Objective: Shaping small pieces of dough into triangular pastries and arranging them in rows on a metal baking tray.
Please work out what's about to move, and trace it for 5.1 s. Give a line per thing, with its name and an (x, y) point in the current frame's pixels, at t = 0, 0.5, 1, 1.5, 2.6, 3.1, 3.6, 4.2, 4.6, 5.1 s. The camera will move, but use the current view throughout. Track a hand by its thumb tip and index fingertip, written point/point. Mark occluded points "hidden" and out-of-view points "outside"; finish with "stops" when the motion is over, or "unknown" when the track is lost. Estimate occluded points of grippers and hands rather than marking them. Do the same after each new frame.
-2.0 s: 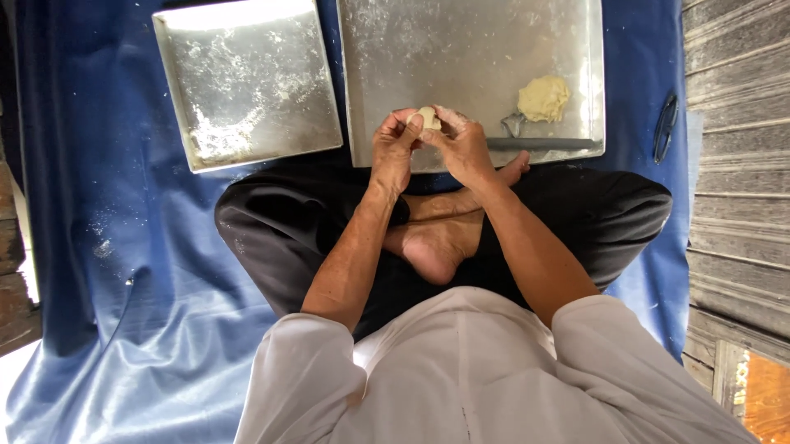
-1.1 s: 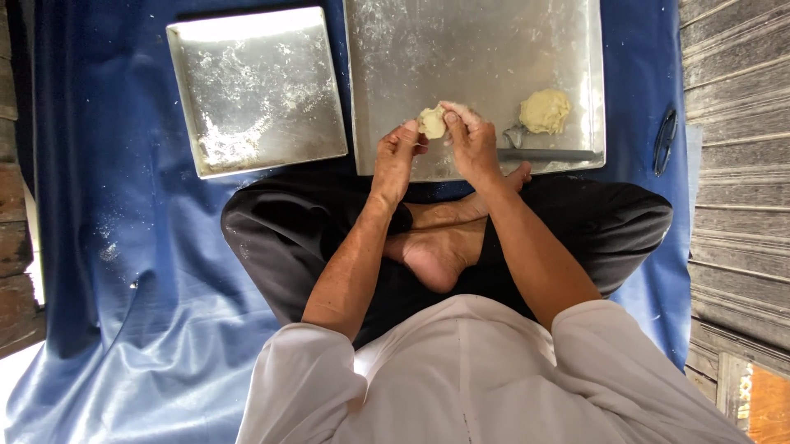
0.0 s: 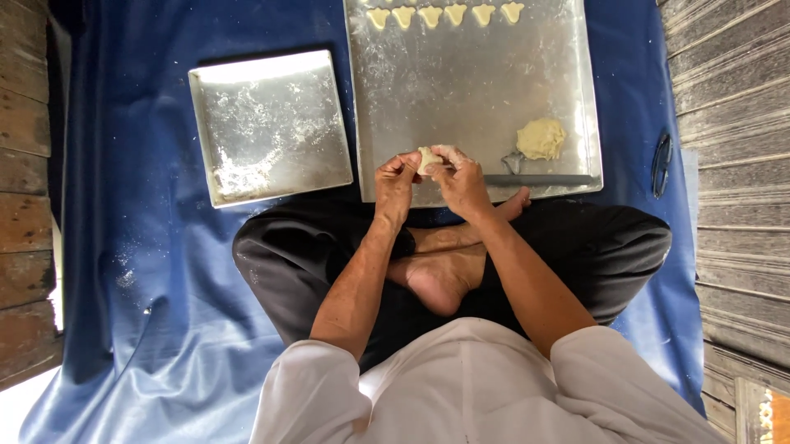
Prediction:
left hand: (417, 154)/(423, 159) (413, 154)/(421, 157) (423, 157)/(416, 127) (429, 156)/(430, 149) (419, 152)/(422, 144) (421, 154)/(424, 148) (428, 157)/(436, 155) (426, 153)/(420, 144) (417, 153)/(424, 152) (426, 157)/(426, 155)
right hand: (425, 166)/(434, 150) (441, 145)/(434, 146) (443, 152)/(440, 164) (432, 164)/(434, 147) (433, 156)/(438, 134) (445, 137)/(438, 137) (436, 158)/(438, 153) (436, 167)/(447, 138) (435, 161)/(444, 156) (438, 171)/(454, 136)

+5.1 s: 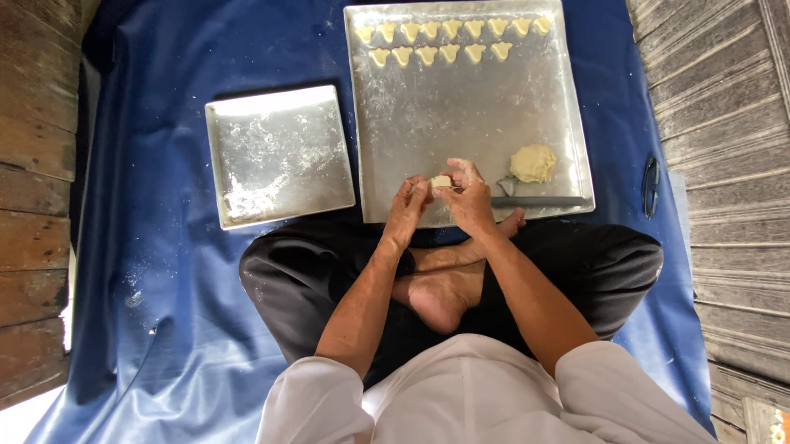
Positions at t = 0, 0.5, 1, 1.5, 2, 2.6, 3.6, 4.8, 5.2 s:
small piece of dough: (441, 183) (431, 179) (427, 185) (428, 185) (421, 183) (433, 180) (430, 193) (427, 196) (423, 193)
left hand: (425, 181)/(425, 179) (412, 177)/(426, 184) (411, 172)/(421, 186) (425, 182)/(425, 184) (417, 181)/(419, 173) (424, 184)/(413, 169) (419, 185)/(425, 183) (422, 196)/(421, 186) (431, 211)/(419, 183)
right hand: (436, 193)/(450, 161) (428, 184)/(434, 158) (437, 170)/(442, 165) (435, 177)/(436, 166) (435, 178)/(434, 175) (440, 181)/(440, 169) (429, 196)/(434, 182) (481, 182)/(476, 183) (535, 218)/(526, 207)

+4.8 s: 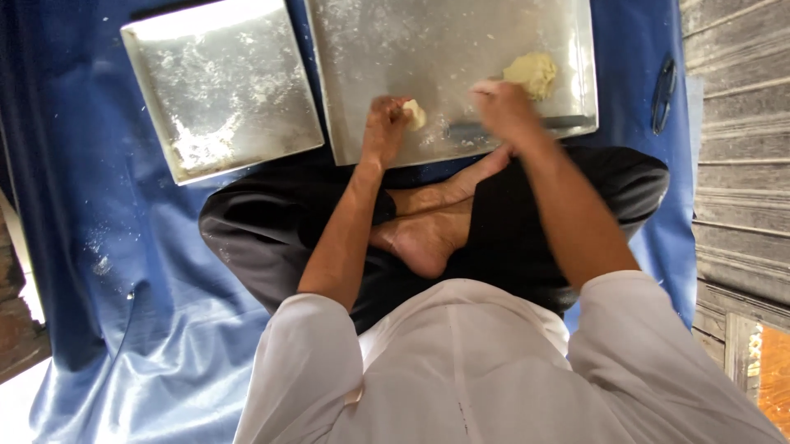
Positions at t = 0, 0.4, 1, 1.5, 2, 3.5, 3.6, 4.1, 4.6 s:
small piece of dough: (413, 115) (407, 110) (398, 102) stops
gray rolling pin: (518, 126) (521, 122) (458, 94) (421, 96) (410, 74) (412, 107) (413, 113) (411, 85) (408, 62)
left hand: (408, 114)/(405, 102) (419, 131)/(404, 98) (373, 98)/(371, 80) (395, 117)/(375, 95) (401, 113)/(377, 81) (385, 118)/(367, 95) (387, 125)/(369, 101) (380, 95)/(367, 68) (373, 75)/(360, 48)
right hand: (477, 95)/(471, 96) (538, 136)/(529, 122) (474, 107)/(460, 93) (426, 113)/(421, 98) (414, 82)/(412, 60) (420, 115)/(427, 90) (424, 124)/(429, 96) (421, 93)/(425, 68) (418, 68)/(422, 45)

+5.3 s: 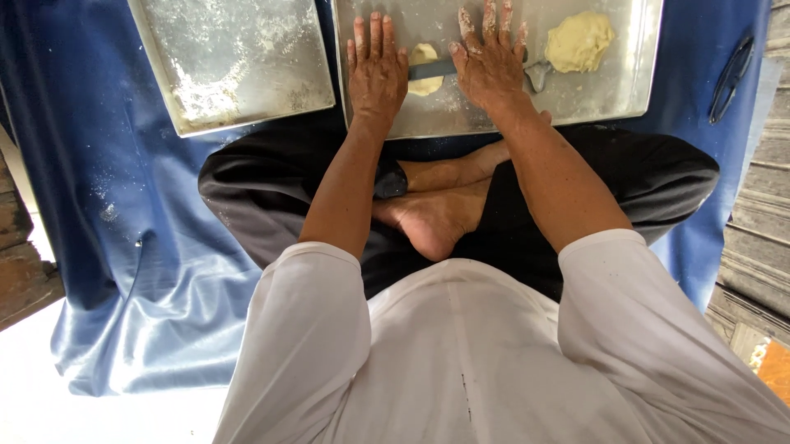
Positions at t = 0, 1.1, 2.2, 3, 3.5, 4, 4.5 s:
gray rolling pin: (446, 65) (445, 85) (440, 63) (440, 86) (440, 99) (437, 66) (439, 73)
left hand: (402, 52)/(385, 19) (405, 78)/(389, 43) (398, 39)/(380, 3) (403, 83)/(386, 51) (406, 99)/(389, 64) (391, 37)/outside (395, 33)/outside
right hand: (456, 48)/(466, 16) (461, 79)/(467, 41) (446, 35)/outside (456, 85)/(466, 53) (460, 102)/(465, 62) (449, 34)/outside (452, 36)/(469, 3)

